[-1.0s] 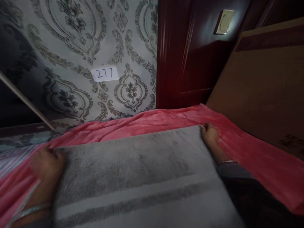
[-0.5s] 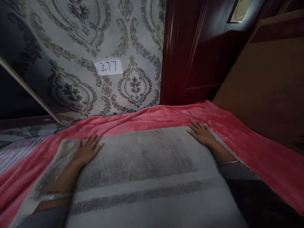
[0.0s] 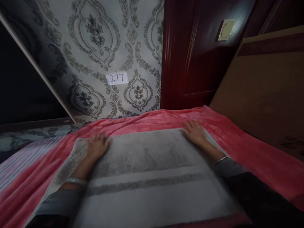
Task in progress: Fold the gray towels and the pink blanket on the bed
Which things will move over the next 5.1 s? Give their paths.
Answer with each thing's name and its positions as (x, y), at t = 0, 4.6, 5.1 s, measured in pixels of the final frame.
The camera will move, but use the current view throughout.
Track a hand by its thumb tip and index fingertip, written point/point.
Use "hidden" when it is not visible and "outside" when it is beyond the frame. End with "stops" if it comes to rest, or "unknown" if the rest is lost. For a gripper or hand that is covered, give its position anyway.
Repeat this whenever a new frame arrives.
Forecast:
gray towel: (145, 170) (153, 172) (187, 179)
right hand: (182, 130)/(183, 123) (159, 198)/(155, 176) (171, 159)/(164, 159)

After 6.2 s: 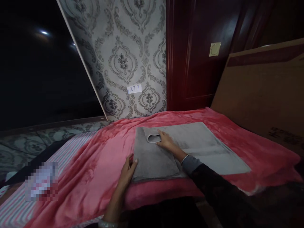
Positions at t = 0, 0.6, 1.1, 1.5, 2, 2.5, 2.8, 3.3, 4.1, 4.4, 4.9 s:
left hand: (137, 159)/(134, 154) (137, 160)/(135, 156) (134, 158)/(134, 155) (140, 164)/(139, 155) stops
right hand: (157, 144)/(157, 130) (161, 130)/(162, 132) (161, 138)/(161, 128) (168, 137)/(169, 131) (173, 149)/(172, 138) (175, 148)/(174, 139) (172, 141)/(173, 133) (169, 130)/(168, 122) (160, 134)/(162, 130) (158, 140)/(159, 133) (160, 138)/(162, 132)

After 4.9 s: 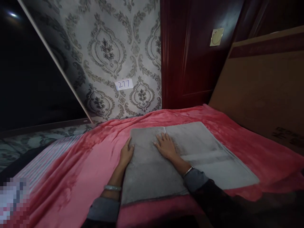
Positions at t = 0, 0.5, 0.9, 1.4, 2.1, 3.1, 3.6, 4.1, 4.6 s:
gray towel: (177, 158) (175, 158) (175, 155) (178, 156) (178, 156) (178, 156) (177, 159) (167, 159) (159, 159)
left hand: (133, 145)/(131, 137) (135, 145)/(133, 138) (134, 146)/(132, 139) (146, 140)/(145, 133) (145, 156)/(142, 145) (144, 151)/(142, 142) (167, 170)/(167, 157) (164, 167)/(166, 157) (139, 150)/(144, 143)
right hand: (155, 143)/(157, 135) (149, 139)/(150, 132) (150, 139)/(151, 133) (151, 138)/(151, 133) (152, 139)/(152, 133) (219, 155)/(221, 148) (238, 157)/(238, 160) unknown

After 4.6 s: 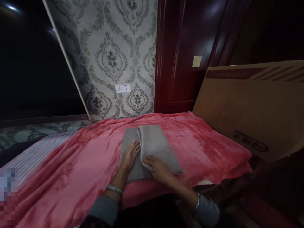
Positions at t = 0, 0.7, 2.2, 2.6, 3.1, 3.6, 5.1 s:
left hand: (132, 143)/(137, 139) (140, 139)/(142, 134) (144, 150)/(143, 140) (141, 155)/(144, 146) (139, 161)/(142, 152) (137, 164)/(140, 154) (151, 152)/(151, 144)
right hand: (149, 169)/(142, 161) (148, 171)/(141, 159) (163, 173)/(155, 163) (161, 177)/(156, 168) (171, 177)/(165, 167) (156, 164)/(152, 154) (150, 175)/(145, 164)

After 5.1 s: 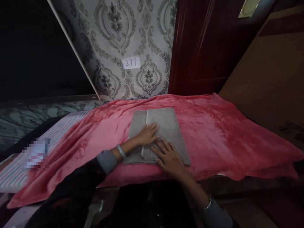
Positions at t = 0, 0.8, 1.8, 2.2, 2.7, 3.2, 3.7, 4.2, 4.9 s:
gray towel: (156, 135) (156, 135) (156, 135) (156, 135) (156, 135) (153, 136) (150, 136) (158, 123) (146, 115)
left hand: (159, 136)/(159, 127) (153, 158)/(157, 144) (155, 117)/(155, 112) (155, 118)/(154, 113) (150, 159)/(154, 144) (158, 164)/(156, 150) (149, 154)/(154, 151) (149, 121)/(153, 121) unknown
right hand: (155, 158)/(151, 148) (161, 125)/(162, 116) (144, 147)/(141, 135) (144, 165)/(138, 146) (168, 163)/(165, 150) (180, 151)/(181, 140) (177, 145)/(180, 136) (171, 151)/(171, 146) (191, 128)/(186, 123)

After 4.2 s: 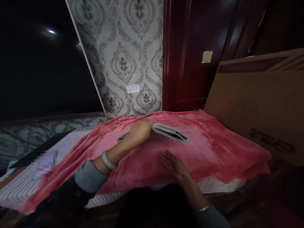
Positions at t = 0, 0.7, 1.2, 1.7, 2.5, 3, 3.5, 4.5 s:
gray towel: (154, 131) (146, 126) (143, 149) (143, 141) (142, 146) stops
right hand: (167, 156)/(167, 153) (178, 133)/(176, 130) (167, 140)/(166, 142) (165, 133)/(166, 131) (164, 144)/(163, 141) stops

